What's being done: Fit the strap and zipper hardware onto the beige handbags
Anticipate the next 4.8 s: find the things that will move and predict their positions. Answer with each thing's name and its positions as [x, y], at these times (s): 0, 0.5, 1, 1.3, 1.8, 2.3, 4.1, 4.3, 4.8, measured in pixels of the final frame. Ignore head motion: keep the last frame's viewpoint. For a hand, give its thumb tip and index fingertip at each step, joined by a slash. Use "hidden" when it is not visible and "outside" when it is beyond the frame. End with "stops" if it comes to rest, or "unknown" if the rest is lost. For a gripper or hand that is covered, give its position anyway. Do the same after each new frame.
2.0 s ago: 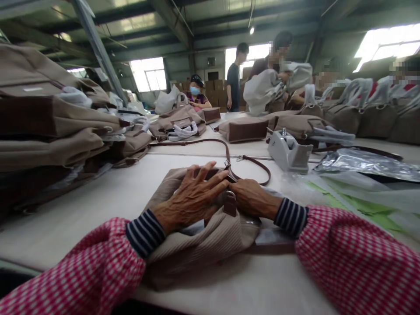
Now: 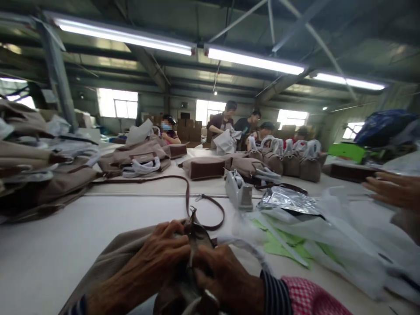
beige ribbed handbag: [157, 276] [159, 302] [155, 310] [158, 308] [157, 305] hidden [162, 304] [163, 306] [159, 309]
small green paper piece: hidden hidden hidden hidden hidden hidden [249, 217] [198, 237] hidden
right hand: [198, 275]/[200, 274] [197, 268]/[196, 261] [197, 266]/[193, 259] [241, 221]/[235, 221] [238, 233]/[236, 232] [240, 224]/[242, 231] [251, 216]/[254, 225] [203, 234]/[206, 240] [188, 259]/[191, 262]

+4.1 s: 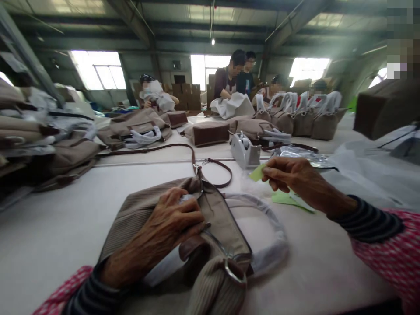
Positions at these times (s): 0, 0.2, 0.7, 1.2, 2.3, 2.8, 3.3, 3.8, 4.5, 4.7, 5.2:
beige ribbed handbag: [180, 243] [181, 244] [178, 246] [176, 246] [184, 250] [181, 253] [183, 257] [183, 256] [182, 255] [181, 257] [183, 253]
small green paper piece: [257, 172] [207, 192] hidden hidden hidden hidden hidden hidden hidden hidden hidden
left hand: [201, 224]/[195, 237] [202, 228]/[198, 234] [202, 221]/[199, 229] [200, 219]/[197, 225] [204, 226]/[185, 244] [201, 224]/[182, 241] [202, 224]/[182, 240] [202, 224]/[182, 241] stops
right hand: [260, 171]/[262, 179] [211, 190]/[214, 195] [199, 211]/[202, 213] [194, 209]/[196, 212] [217, 235]/[206, 232] [217, 234]/[207, 230] [211, 236]/[210, 239] [215, 230]/[213, 228] [210, 234]/[199, 232] [213, 241]/[211, 241] [207, 239]/[209, 247]

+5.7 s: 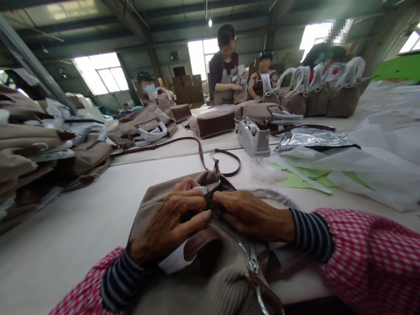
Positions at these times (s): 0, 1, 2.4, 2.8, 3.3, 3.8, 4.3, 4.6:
beige ribbed handbag: [196, 243] [197, 236] [192, 232] [191, 238] [196, 232] [196, 236] [193, 233] [199, 234]
small white glue bottle: [200, 190] [203, 189] [199, 189] [198, 190] [200, 188] [197, 186] [195, 179] hidden
left hand: [212, 209]/[194, 225] [213, 206]/[196, 223] [210, 206]/[190, 220] [211, 206]/[189, 220] [211, 204]/[194, 220] [212, 203]/[197, 219] [210, 193]/[208, 201] [211, 189]/[216, 190]
right hand: [225, 214]/[216, 212] [254, 173]/[254, 176] [253, 166]/[258, 162] [272, 187]/[268, 179] [218, 192]/[218, 197] [214, 194]/[212, 193] [210, 192]/[210, 189] [208, 191]/[210, 190]

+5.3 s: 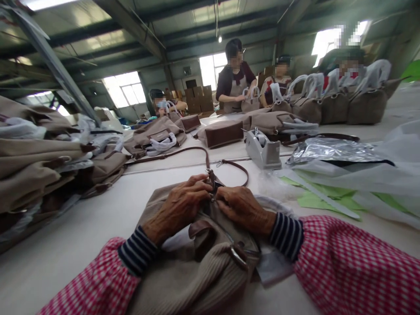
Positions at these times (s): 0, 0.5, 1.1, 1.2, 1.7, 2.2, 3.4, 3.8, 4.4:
beige ribbed handbag: [196, 245] [199, 247] [197, 246] [197, 245] [198, 246] [198, 246] [198, 245] [193, 234] [191, 234]
left hand: [207, 200]/[215, 203] [213, 198]/[213, 202] [209, 189]/[210, 197] [210, 189]/[210, 197] [210, 188]/[208, 198] [213, 192]/[210, 200] [205, 197]/[209, 197] [202, 195]/[208, 200] [206, 197]/[209, 200]
right hand: [220, 203]/[218, 204] [216, 199]/[214, 202] [219, 207]/[229, 213] [219, 208]/[228, 212] [219, 207]/[228, 211] [215, 201]/[218, 208] [213, 199]/[208, 200] [212, 201]/[210, 200] [212, 201]/[212, 195]

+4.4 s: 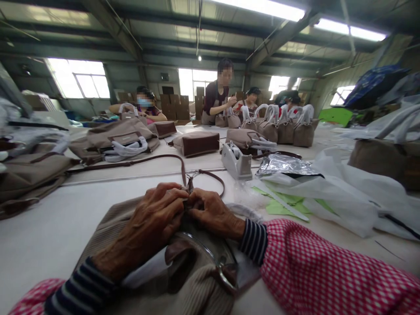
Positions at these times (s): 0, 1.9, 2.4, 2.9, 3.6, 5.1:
beige ribbed handbag: [161, 258] hidden hidden [161, 260] [158, 273] [165, 276]
coiled brown strap with metal clasps: hidden [248, 151] [249, 149] [264, 133] [225, 227] [219, 203]
right hand: [188, 214]/[189, 208] [261, 148]/[258, 147] [256, 156]/[257, 153] [275, 138]/[270, 143] [231, 207]/[226, 208] [222, 211]/[206, 203]

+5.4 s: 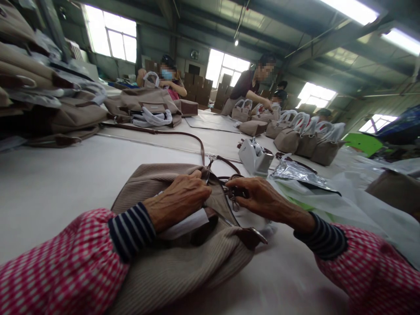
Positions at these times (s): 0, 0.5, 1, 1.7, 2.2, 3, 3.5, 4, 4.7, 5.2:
coiled brown strap with metal clasps: [239, 192] [235, 195] [235, 192] [241, 194] [244, 194] [241, 192] [240, 195] [240, 194] [237, 197] [234, 201]
left hand: [212, 202]/[199, 205] [208, 198]/[200, 204] [207, 197]/[200, 203] [203, 192]/[198, 201] [202, 192]/[198, 201] [198, 193]/[195, 198] [197, 193]/[193, 198] [197, 192]/[194, 199] [197, 189]/[195, 198] [200, 191]/[195, 200]
right hand: [237, 197]/[225, 188] [233, 198]/[223, 187] [225, 193]/[224, 195] [225, 182]/[226, 185] [221, 182]/[223, 183] [223, 169]/[231, 177] [222, 169]/[227, 179] [222, 169]/[226, 178] [217, 174]/[220, 183] [221, 192]/[216, 197]

